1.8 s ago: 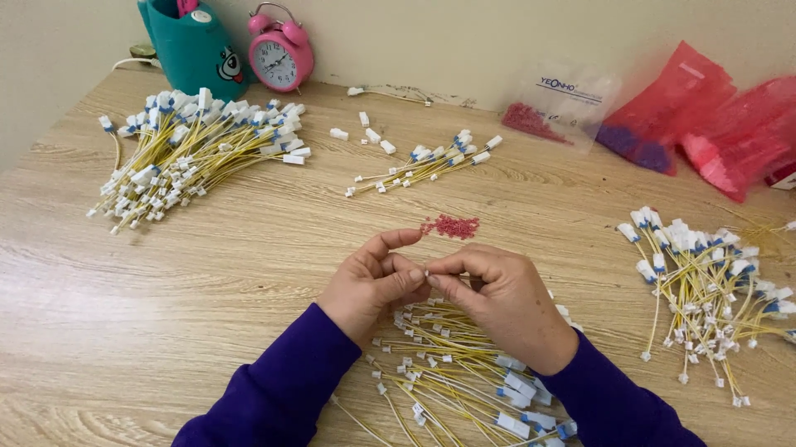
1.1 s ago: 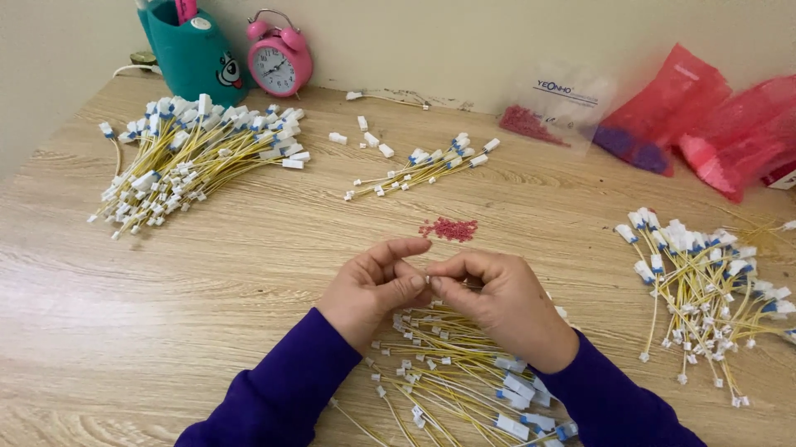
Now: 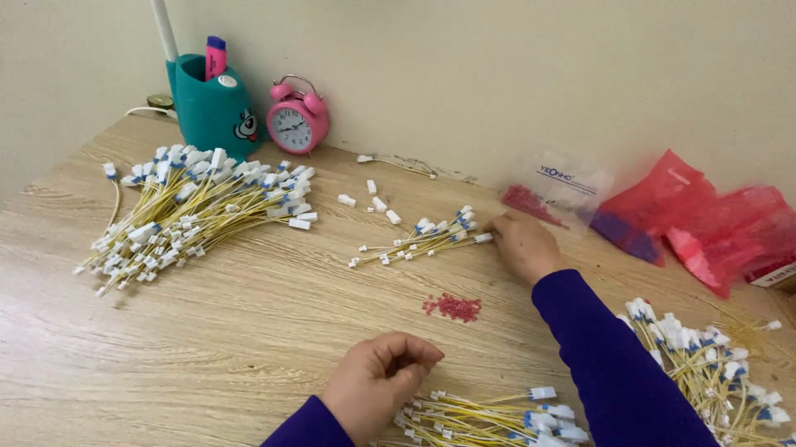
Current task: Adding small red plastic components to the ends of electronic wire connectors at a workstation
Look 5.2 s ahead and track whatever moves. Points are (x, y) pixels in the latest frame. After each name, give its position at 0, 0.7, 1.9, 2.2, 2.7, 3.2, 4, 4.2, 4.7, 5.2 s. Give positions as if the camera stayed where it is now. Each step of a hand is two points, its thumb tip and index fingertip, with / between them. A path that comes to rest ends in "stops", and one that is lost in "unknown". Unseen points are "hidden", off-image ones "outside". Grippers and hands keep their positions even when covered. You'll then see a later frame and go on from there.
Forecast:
yellow wire with white connectors: (448, 243) (489, 254) (441, 356) (467, 394) (471, 393) (469, 395) (435, 371) (433, 370) (432, 368) (437, 373)
tiny red plastic insert: hidden hidden hidden hidden (486, 339) (485, 340) (475, 332) (460, 341) (447, 359) (440, 360)
left hand: (427, 366)/(437, 361) (414, 350)/(407, 308) (407, 333)/(406, 324) (417, 349)/(422, 339) (417, 349)/(421, 340) (419, 352)/(422, 342) (419, 353)/(424, 344) (421, 353)/(425, 344) (419, 350)/(424, 342) (422, 354)/(420, 331)
right hand: (490, 233)/(488, 231) (519, 263)/(508, 251) (529, 351)/(512, 340) (510, 337)/(492, 324) (500, 335)/(489, 332) (490, 343)/(487, 338) (478, 338)/(478, 337) (465, 348)/(460, 342) (451, 380)/(446, 352) (443, 367)/(443, 354)

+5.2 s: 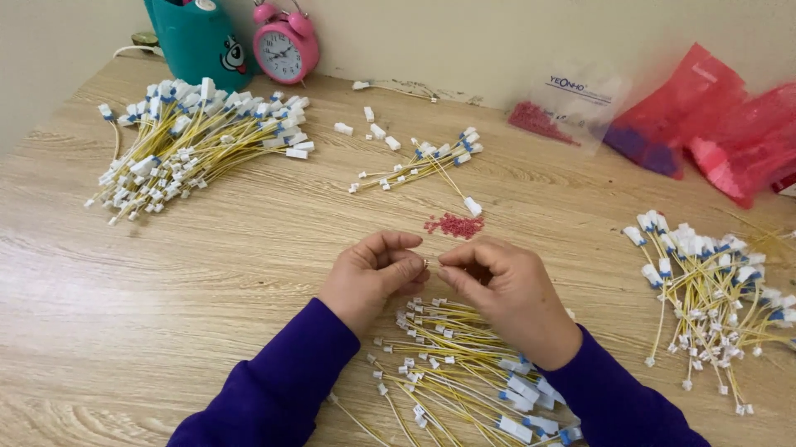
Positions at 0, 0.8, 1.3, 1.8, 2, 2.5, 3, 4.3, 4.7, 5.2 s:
yellow wire with white connectors: (427, 263) (432, 267) (435, 271) (439, 273) (441, 275) (464, 299) (464, 299) hidden hidden hidden
yellow wire with white connectors: (448, 178) (448, 178) (448, 178) (448, 178) (448, 178) (445, 176) (479, 221) (462, 289) stops
left hand: (422, 264)/(420, 245) (428, 269)/(418, 245) (428, 272)/(420, 246) (429, 274)/(422, 242) (438, 277)/(432, 244) (437, 294)/(445, 280) (404, 244)/(400, 221) (423, 262)/(424, 258) (425, 265)/(425, 262) (420, 261)/(421, 257)
right hand: (440, 270)/(438, 258) (436, 272)/(434, 266) (433, 274)/(432, 276) (443, 280)/(435, 272) (442, 279)/(436, 273) (456, 203)/(479, 205) (520, 249)/(520, 241) (475, 245)/(476, 239) (467, 244)/(473, 243) (473, 257)/(470, 245)

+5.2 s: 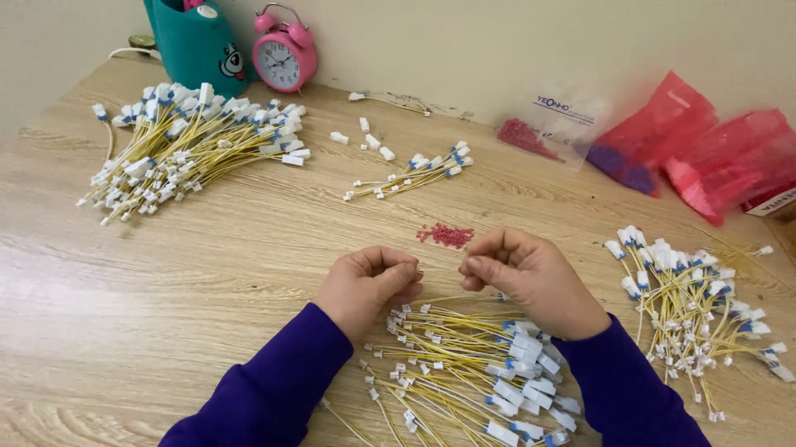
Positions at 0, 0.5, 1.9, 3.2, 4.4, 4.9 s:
yellow wire with white connectors: (453, 297) (429, 299) (420, 274) (467, 305) stops
yellow wire with white connectors: hidden hidden hidden (423, 183) (456, 178) (454, 229)
tiny red plastic insert: (465, 258) (441, 274) (420, 272) hidden hidden hidden
left hand: (414, 269)/(414, 265) (411, 264)/(411, 260) (415, 271)/(411, 252) (424, 293)/(437, 290) (412, 267)/(413, 246) (395, 253)/(389, 231)
right hand: (465, 266)/(463, 254) (443, 287)/(438, 269) (424, 273)/(420, 272) (473, 183)/(461, 176) (492, 148)/(490, 161) (510, 213)/(497, 214)

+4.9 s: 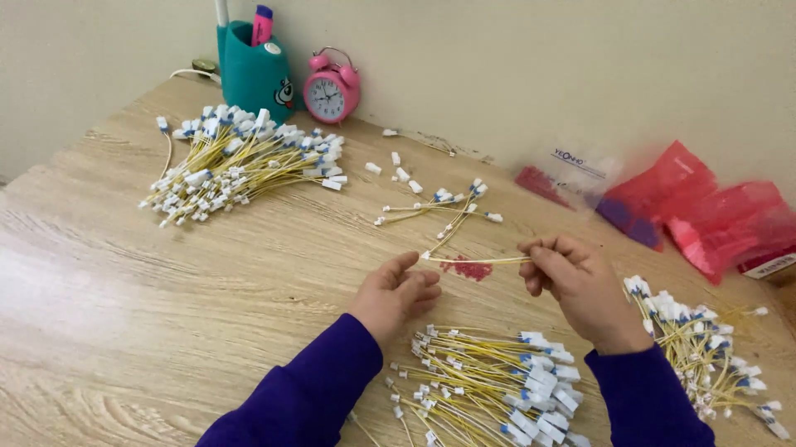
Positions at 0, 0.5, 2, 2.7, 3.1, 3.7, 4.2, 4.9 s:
yellow wire with white connectors: (480, 261) (481, 285) (475, 328) (476, 329) (464, 328) (447, 296) stops
tiny red plastic insert: hidden hidden (500, 278) (510, 270) (473, 284) (452, 293) stops
left hand: (420, 278)/(414, 257) (424, 282)/(429, 273) (434, 296)/(439, 289) (434, 297)/(439, 290) (435, 296)/(440, 286) (442, 298)/(438, 275) (439, 298)/(437, 272) (437, 290)/(432, 266)
right hand: (533, 251)/(520, 250) (538, 280)/(524, 275) (509, 281)/(503, 276) (512, 270)/(512, 267) (475, 296)/(472, 281) (455, 298)/(448, 290) (453, 297)/(451, 292) (456, 297)/(454, 296)

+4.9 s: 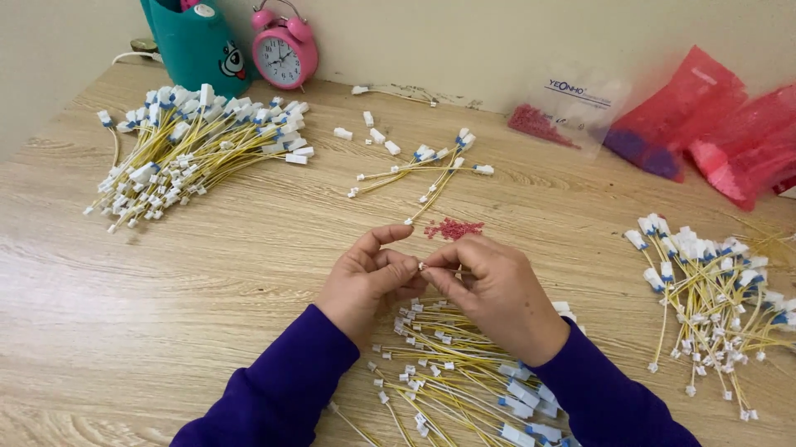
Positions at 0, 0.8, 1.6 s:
yellow wire with white connectors: (423, 267) (428, 271) (480, 298)
left hand: (414, 262)/(409, 236) (415, 266)/(410, 233) (438, 290)/(447, 277)
right hand: (430, 270)/(428, 269) (435, 276)/(428, 268) (478, 222)/(478, 223)

